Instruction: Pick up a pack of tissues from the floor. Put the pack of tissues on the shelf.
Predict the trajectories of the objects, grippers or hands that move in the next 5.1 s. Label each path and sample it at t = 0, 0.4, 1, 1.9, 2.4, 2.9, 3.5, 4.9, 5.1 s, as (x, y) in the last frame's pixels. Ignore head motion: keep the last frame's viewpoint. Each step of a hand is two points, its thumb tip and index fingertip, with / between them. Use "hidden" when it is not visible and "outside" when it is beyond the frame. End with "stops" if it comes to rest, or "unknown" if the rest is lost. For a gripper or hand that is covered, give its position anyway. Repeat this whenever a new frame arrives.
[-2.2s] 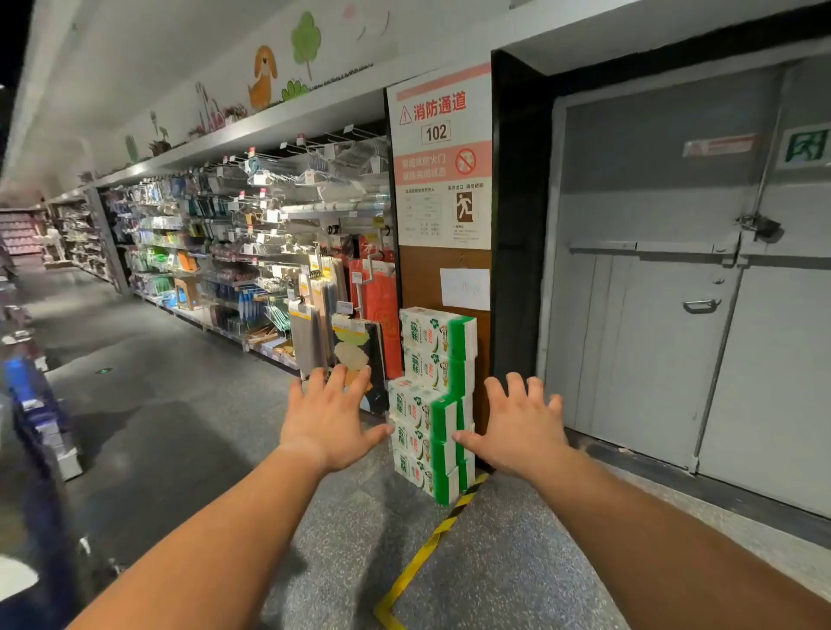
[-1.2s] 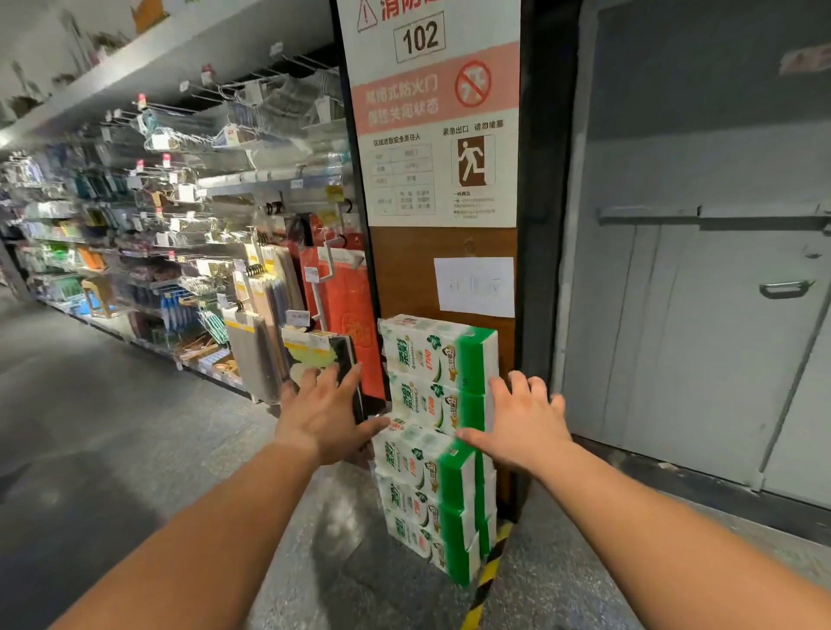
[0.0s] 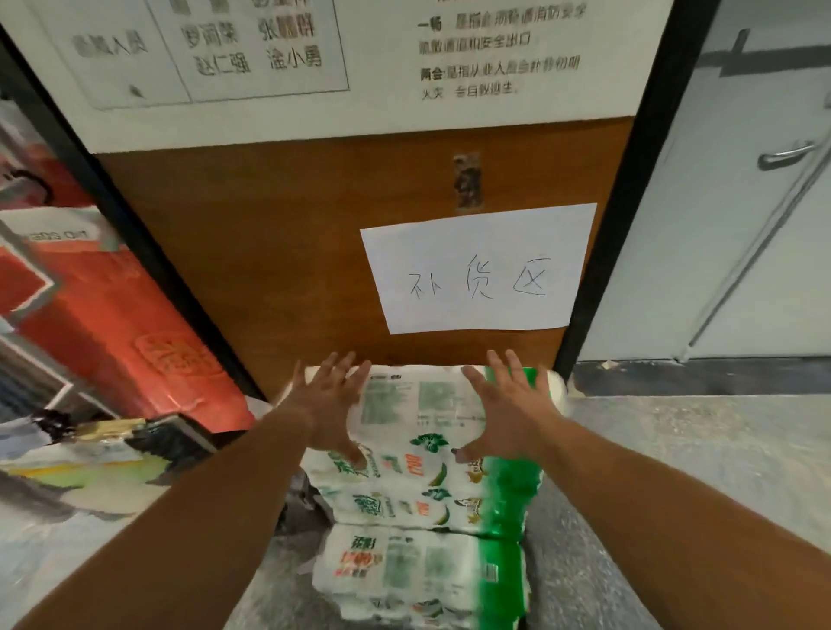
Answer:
green and white tissue pack: (422, 422) (415, 420) (272, 473) hidden hidden hidden hidden hidden hidden
left hand: (366, 462)/(364, 358) (370, 442)/(372, 355) (200, 580)/(132, 448) unknown
right hand: (454, 456)/(468, 360) (458, 438)/(453, 358) (340, 484)/(280, 388) unknown

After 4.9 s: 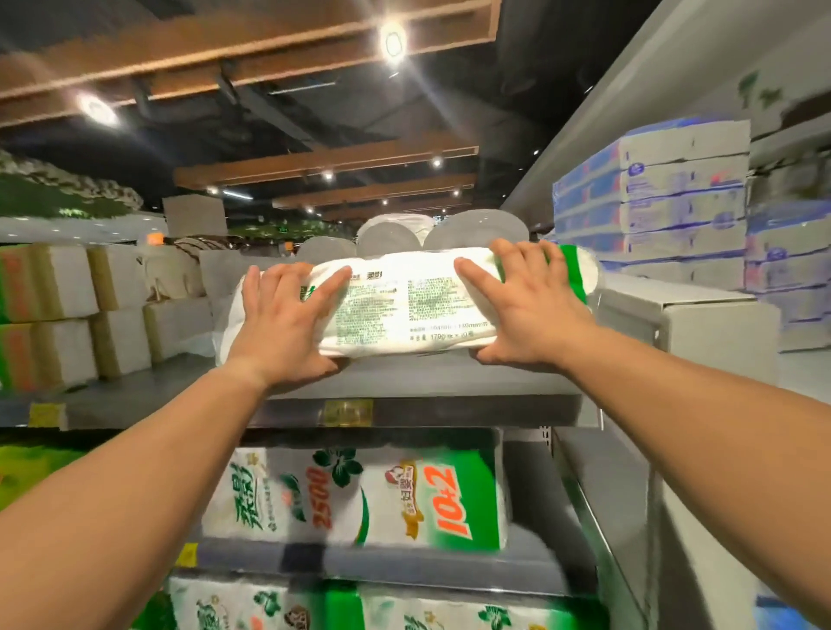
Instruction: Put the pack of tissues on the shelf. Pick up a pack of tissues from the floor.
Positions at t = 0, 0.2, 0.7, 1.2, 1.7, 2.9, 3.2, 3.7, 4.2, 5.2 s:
green and white tissue pack: (408, 309) (417, 299) (439, 307) (449, 308) (446, 306) hidden hidden hidden hidden hidden
left hand: (358, 356)/(341, 269) (369, 339)/(367, 267) (406, 324)/(401, 258) (420, 317)/(408, 271) (421, 310)/(412, 252) unknown
right hand: (471, 349)/(460, 255) (472, 335)/(464, 255) (487, 316)/(488, 253) (501, 303)/(496, 258) (502, 293)/(495, 246) unknown

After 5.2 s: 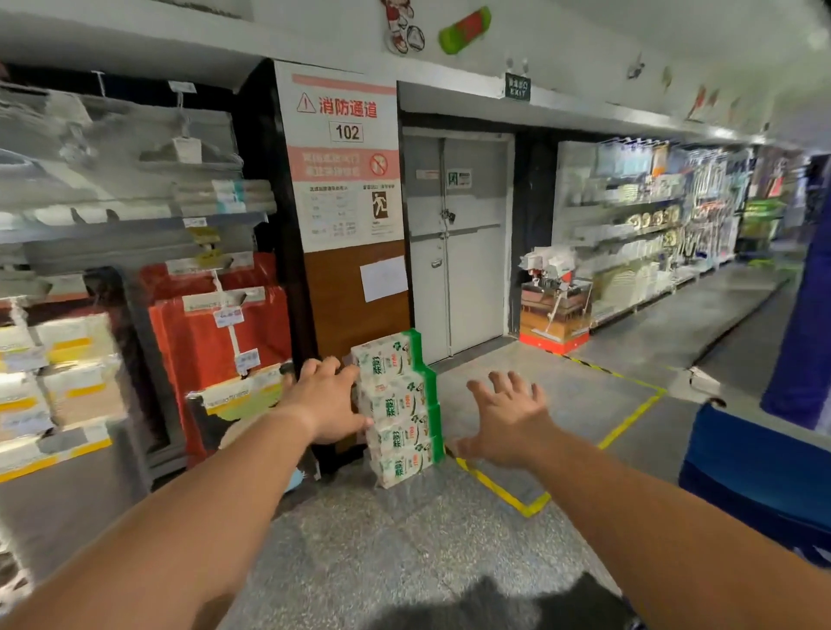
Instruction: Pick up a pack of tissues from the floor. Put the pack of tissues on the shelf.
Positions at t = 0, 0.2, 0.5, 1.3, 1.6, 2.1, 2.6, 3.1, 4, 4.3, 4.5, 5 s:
green and white tissue pack: (387, 356) (387, 356) (387, 356) (387, 356) (387, 356) (387, 356) (387, 356) (386, 353) (300, 358) (259, 395) (232, 438) (149, 587)
left hand: (375, 415)/(357, 362) (385, 376)/(370, 339) (401, 352)/(391, 325) (383, 313)/(374, 302) (379, 317)/(369, 306) (381, 333)/(368, 323) (382, 351)/(369, 336) (378, 350)/(369, 335) (313, 357)/(279, 337) (287, 391)/(236, 369) (274, 427)/(210, 405) (243, 527)/(135, 548)
right hand: (451, 442)/(469, 375) (437, 397)/(455, 349) (433, 361)/(449, 331) (410, 316)/(416, 300) (402, 312)/(408, 298) (398, 325)/(397, 315) (402, 341)/(389, 329) (401, 340)/(387, 329) (324, 342)/(295, 327) (285, 367)/(246, 353) (257, 403)/(206, 391) (163, 511)/(66, 526)

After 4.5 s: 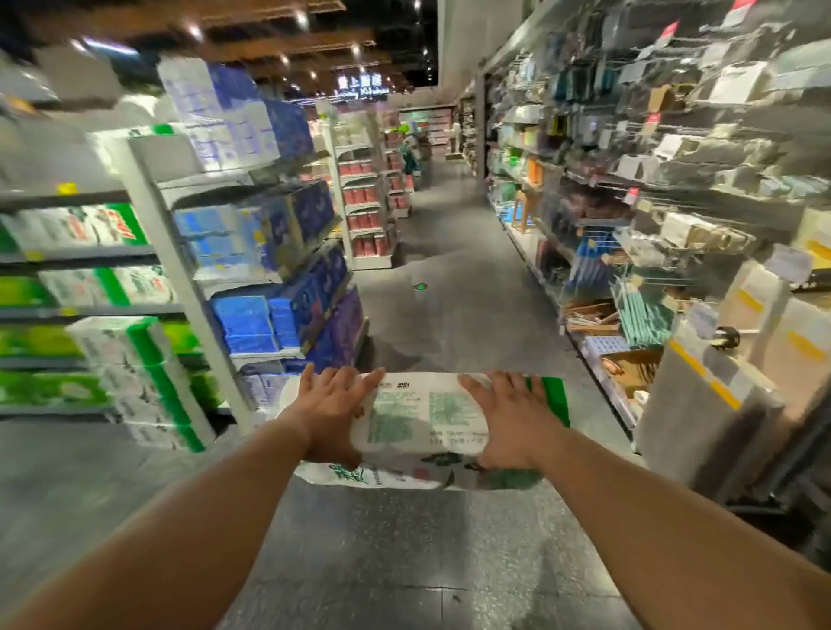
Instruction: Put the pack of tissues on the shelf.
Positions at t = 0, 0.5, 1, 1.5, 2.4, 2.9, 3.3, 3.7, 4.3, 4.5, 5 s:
green and white tissue pack: (421, 429) (249, 348) (105, 313) (25, 262) outside outside outside (10, 148) (21, 151) (21, 149) (10, 147)
left hand: (368, 459)/(380, 360) (207, 381)/(191, 309) (63, 338)/(42, 282) outside outside outside outside (24, 155)/(23, 130) (41, 162)/(41, 137) (45, 161)/(44, 137) (44, 158)/(32, 127)
right hand: (468, 458)/(461, 371) (294, 352)/(266, 296) (159, 295)/(117, 266) (63, 264)/(36, 224) outside outside (23, 158)/(15, 128) (54, 150)/(48, 126) (65, 158)/(69, 133) (69, 158)/(73, 133) (60, 147)/(47, 126)

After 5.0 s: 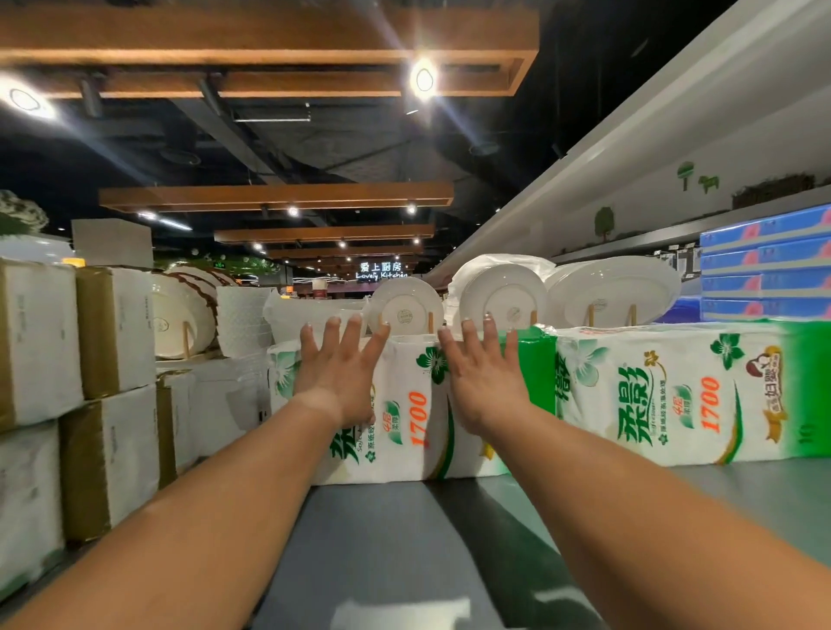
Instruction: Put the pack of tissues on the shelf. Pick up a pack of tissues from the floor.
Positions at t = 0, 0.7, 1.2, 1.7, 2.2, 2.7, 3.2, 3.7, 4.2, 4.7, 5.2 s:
left hand: (378, 412)/(383, 317) (453, 504)/(438, 371) unknown
right hand: (462, 382)/(446, 317) (550, 500)/(577, 371) unknown

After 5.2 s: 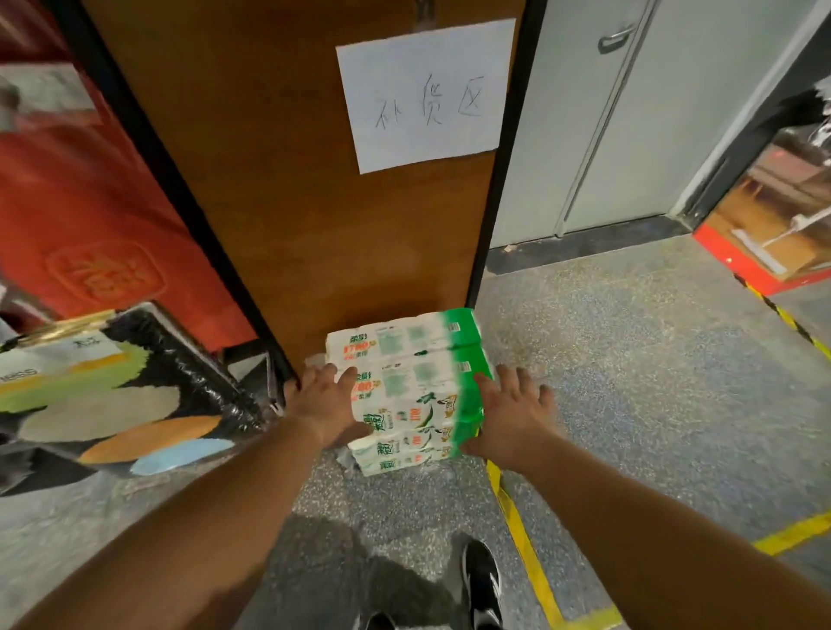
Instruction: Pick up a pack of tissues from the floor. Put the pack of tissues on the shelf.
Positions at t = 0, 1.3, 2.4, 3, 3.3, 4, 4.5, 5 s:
green and white tissue pack: (410, 392) (410, 390) outside hidden hidden hidden hidden hidden
left hand: (373, 425)/(353, 364) (387, 412)/(373, 363) unknown
right hand: (456, 440)/(480, 365) (443, 399)/(429, 349) outside unknown

